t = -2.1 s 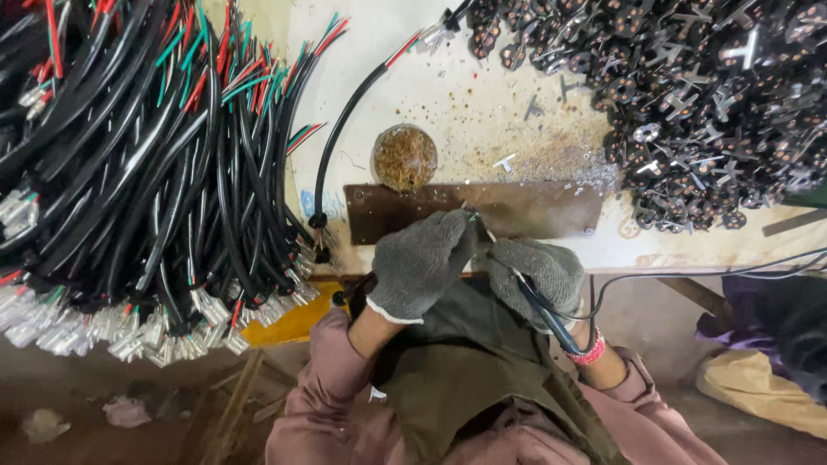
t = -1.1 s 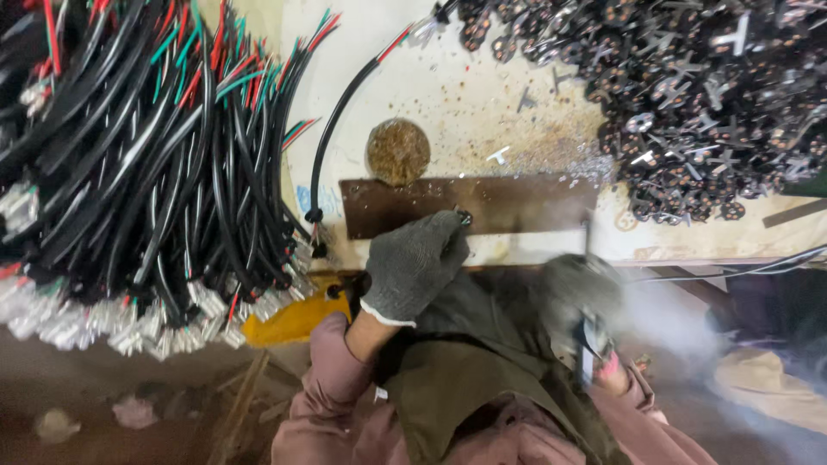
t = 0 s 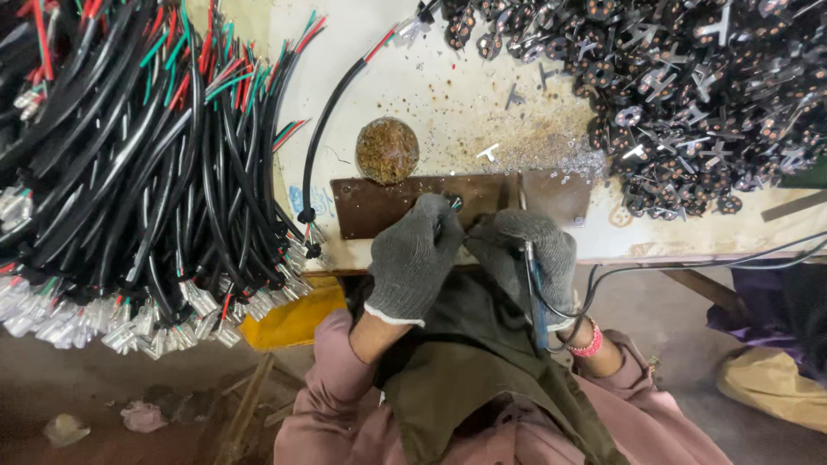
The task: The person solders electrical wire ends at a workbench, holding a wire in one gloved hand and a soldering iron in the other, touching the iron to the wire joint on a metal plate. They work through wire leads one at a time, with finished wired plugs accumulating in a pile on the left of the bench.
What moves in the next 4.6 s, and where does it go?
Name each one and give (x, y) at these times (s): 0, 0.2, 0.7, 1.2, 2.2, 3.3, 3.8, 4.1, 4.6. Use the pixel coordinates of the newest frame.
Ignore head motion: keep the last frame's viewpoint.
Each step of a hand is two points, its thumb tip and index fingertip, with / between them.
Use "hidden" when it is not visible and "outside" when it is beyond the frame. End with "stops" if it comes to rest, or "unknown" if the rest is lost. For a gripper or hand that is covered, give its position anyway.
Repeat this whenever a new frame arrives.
blue-handled soldering iron: (532, 271) (529, 267) (540, 264) (540, 266) (538, 259) (509, 260) (512, 255) (542, 274) (502, 262)
black cable with coloured leads: (447, 217) (441, 232) (437, 232) (447, 234) (348, 175) (447, 221) stops
round black contact disc: (455, 203) (446, 207) (432, 214) (445, 220) (335, 150) (455, 216) stops
left hand: (452, 214)/(441, 216) (447, 243)/(438, 224) (451, 254)/(448, 242) (456, 259)/(456, 246) (374, 178)/(368, 174) (447, 232)/(444, 219) (449, 230)/(444, 212) stops
right hand: (487, 255)/(504, 228) (484, 247)/(498, 214) (485, 254)/(499, 229) (485, 254)/(514, 217) (487, 240)/(517, 216) (472, 232)/(476, 211) (468, 234)/(480, 203) (491, 253)/(499, 224) (459, 233)/(479, 220)

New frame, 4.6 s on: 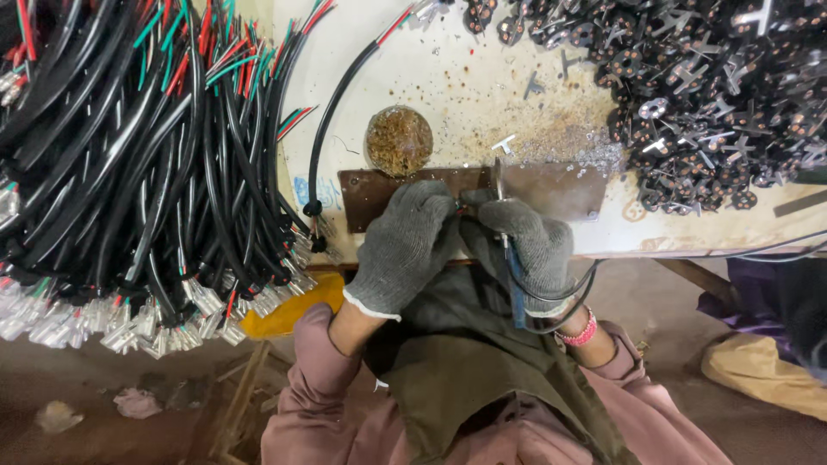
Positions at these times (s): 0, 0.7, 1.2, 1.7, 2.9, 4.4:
blue-handled soldering iron: (510, 256) (537, 279) (514, 299) (519, 291) (514, 291) (542, 224)
black cable with coloured leads: (455, 213) (454, 216) (456, 216) (456, 215) (454, 215) (418, 218)
round black contact disc: (463, 207) (462, 209) (463, 208) (462, 207) (461, 207) (439, 200)
left hand: (454, 224)/(450, 203) (452, 223)/(447, 207) (459, 226)/(457, 213) (456, 227)/(455, 208) (455, 228)/(450, 211) (431, 209)/(432, 204)
right hand: (466, 225)/(487, 212) (503, 253)/(504, 231) (491, 283)/(487, 260) (486, 269)/(487, 251) (484, 258)/(491, 246) (520, 186)/(521, 165)

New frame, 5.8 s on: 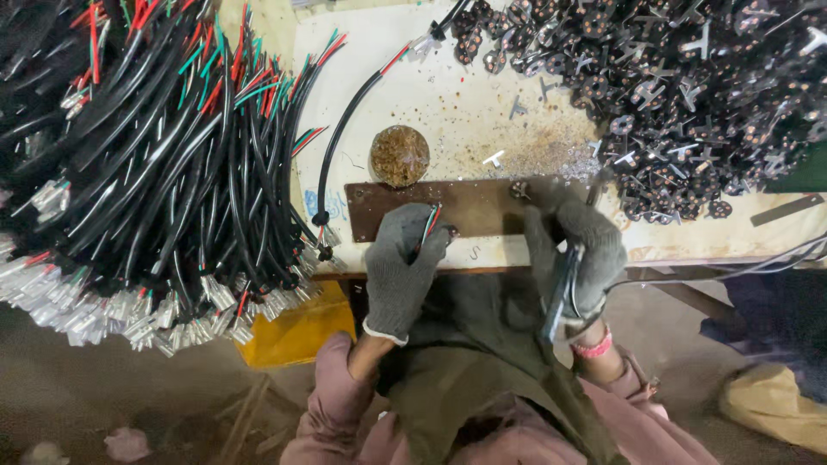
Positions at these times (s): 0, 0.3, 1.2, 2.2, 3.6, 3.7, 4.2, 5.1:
blue-handled soldering iron: (569, 269) (520, 276) (500, 264) (496, 262) (530, 290) (526, 291) (523, 300) (554, 283)
black cable with coloured leads: (429, 227) (442, 229) (449, 230) (451, 240) (451, 234) (451, 232) (448, 240) (445, 238)
round black contact disc with metal tab: (521, 191) (518, 187) (508, 175) stops
left hand: (442, 233)/(433, 217) (449, 235)/(441, 215) (444, 238)/(441, 219) (445, 238)/(446, 219) (449, 236)/(449, 221) stops
right hand: (520, 221)/(560, 210) (475, 243)/(487, 225) (463, 242)/(470, 219) (472, 245)/(465, 233) (492, 269)/(494, 249) (490, 271)/(493, 251) (488, 278)/(484, 257) (515, 266)/(518, 250)

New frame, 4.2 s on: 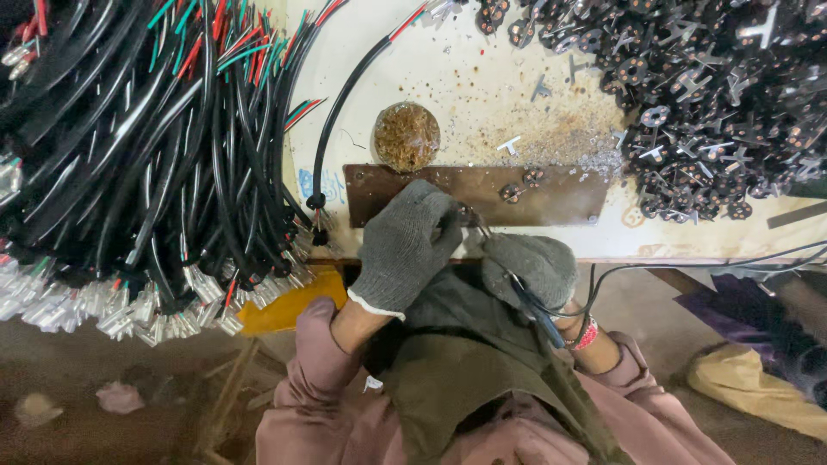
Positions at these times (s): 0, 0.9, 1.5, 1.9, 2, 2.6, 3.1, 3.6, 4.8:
blue-handled soldering iron: (522, 289) (556, 275) (540, 241) (496, 256) (522, 258) (567, 247) (579, 273) (556, 270) (505, 257)
black cable with coloured leads: (450, 225) (446, 223) (432, 218) (433, 220) (434, 216) (456, 222) (456, 223) (418, 222) (464, 225)
round black contact disc: (465, 213) (462, 209) (445, 210) (445, 211) (448, 209) (467, 215) (467, 215) (436, 212) hidden
round black contact disc: (512, 194) (512, 194) (507, 195) (504, 196) (500, 185) (498, 79) stops
left hand: (457, 225)/(450, 209) (453, 219)/(453, 209) (434, 213)/(434, 209) (438, 216)/(438, 211) (437, 214)/(438, 209) (461, 220)/(459, 214) (460, 222)/(459, 215) (429, 213)/(428, 210) (452, 242)/(449, 218)
right hand: (487, 264)/(486, 244) (517, 255)/(521, 238) (526, 217)/(518, 195) (505, 243)/(489, 220) (517, 228)/(504, 200) (533, 201)/(551, 186) (523, 218)/(560, 203) (522, 223)/(547, 205) (489, 231)/(491, 211)

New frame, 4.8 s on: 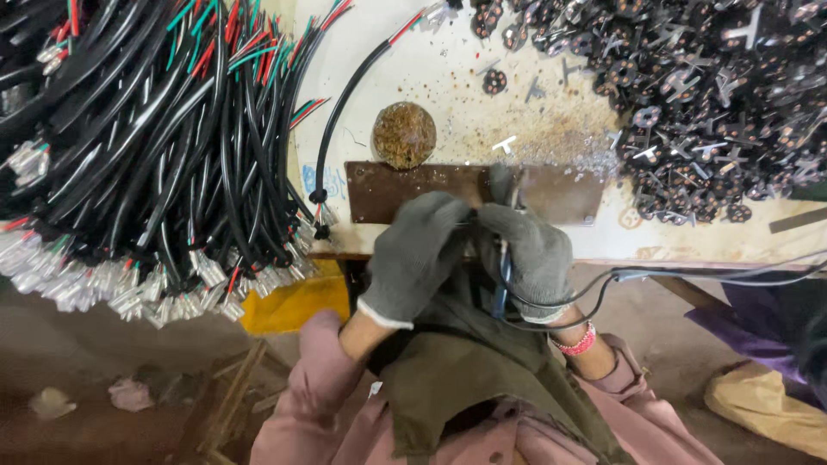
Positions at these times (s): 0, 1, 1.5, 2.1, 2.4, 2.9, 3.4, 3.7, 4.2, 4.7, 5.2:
blue-handled soldering iron: (505, 258) (548, 241) (611, 309) (530, 276) (537, 283) (507, 298) (540, 280) (539, 276) (539, 285) (545, 240) (557, 278)
black cable with coloured leads: (342, 99) (304, 140) (424, 265) (451, 261) (460, 251) (456, 256) (449, 244) (464, 258) (479, 262) (395, 219) (361, 254)
round black contact disc with metal tab: (498, 188) (498, 188) (498, 188) (498, 188) (498, 188) (498, 188) (498, 188) (498, 188) (498, 188) (490, 174) (457, 194)
left hand: (453, 242)/(450, 218) (329, 161)/(317, 142) (440, 252)/(439, 243) (447, 264)/(445, 250) (453, 262)/(454, 245) (451, 261)/(453, 250) (449, 253)/(453, 243) (458, 264)/(462, 259) (473, 254)/(471, 251) (411, 204)/(403, 202) (461, 226)/(452, 216)
right hand: (490, 232)/(492, 212) (519, 212)/(535, 200) (549, 254)/(569, 232) (471, 262)/(500, 232) (479, 265)/(501, 240) (472, 274)/(478, 252) (486, 268)/(515, 235) (485, 255)/(513, 223) (504, 240)/(546, 234) (498, 206)/(528, 184) (531, 252)/(534, 221)

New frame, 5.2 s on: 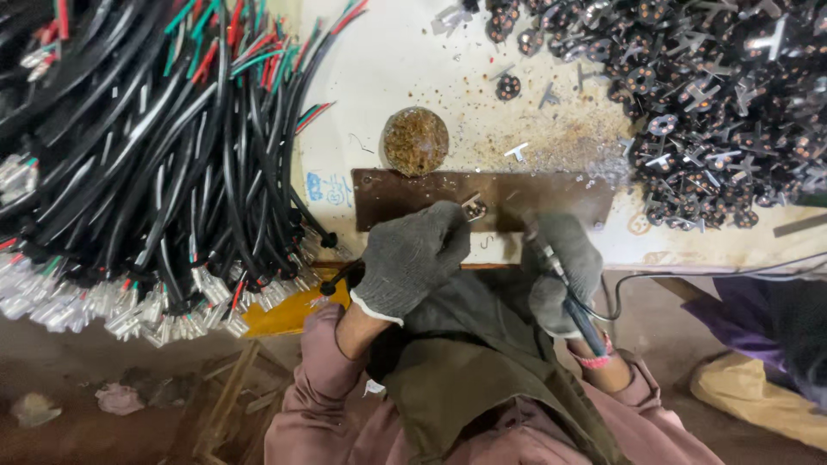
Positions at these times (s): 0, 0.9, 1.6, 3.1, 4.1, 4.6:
blue-handled soldering iron: (563, 284) (535, 287) (532, 292) (535, 284) (631, 329) (507, 253)
black cable with coloured leads: (364, 261) (364, 258) (368, 257) (368, 256) (348, 269) (364, 263)
round black contact disc with metal tab: (474, 208) (474, 206) (474, 205) (473, 205) (446, 221) (466, 210)
left hand: (467, 231)/(458, 222) (468, 230)/(460, 215) (472, 228)/(466, 210) (477, 228)/(465, 212) (450, 229)/(437, 232) (469, 241)/(453, 227)
right hand: (537, 257)/(540, 226) (507, 275)/(513, 255) (498, 275)/(509, 256) (500, 263)/(512, 245) (559, 280)/(581, 255) (481, 221)/(498, 201)

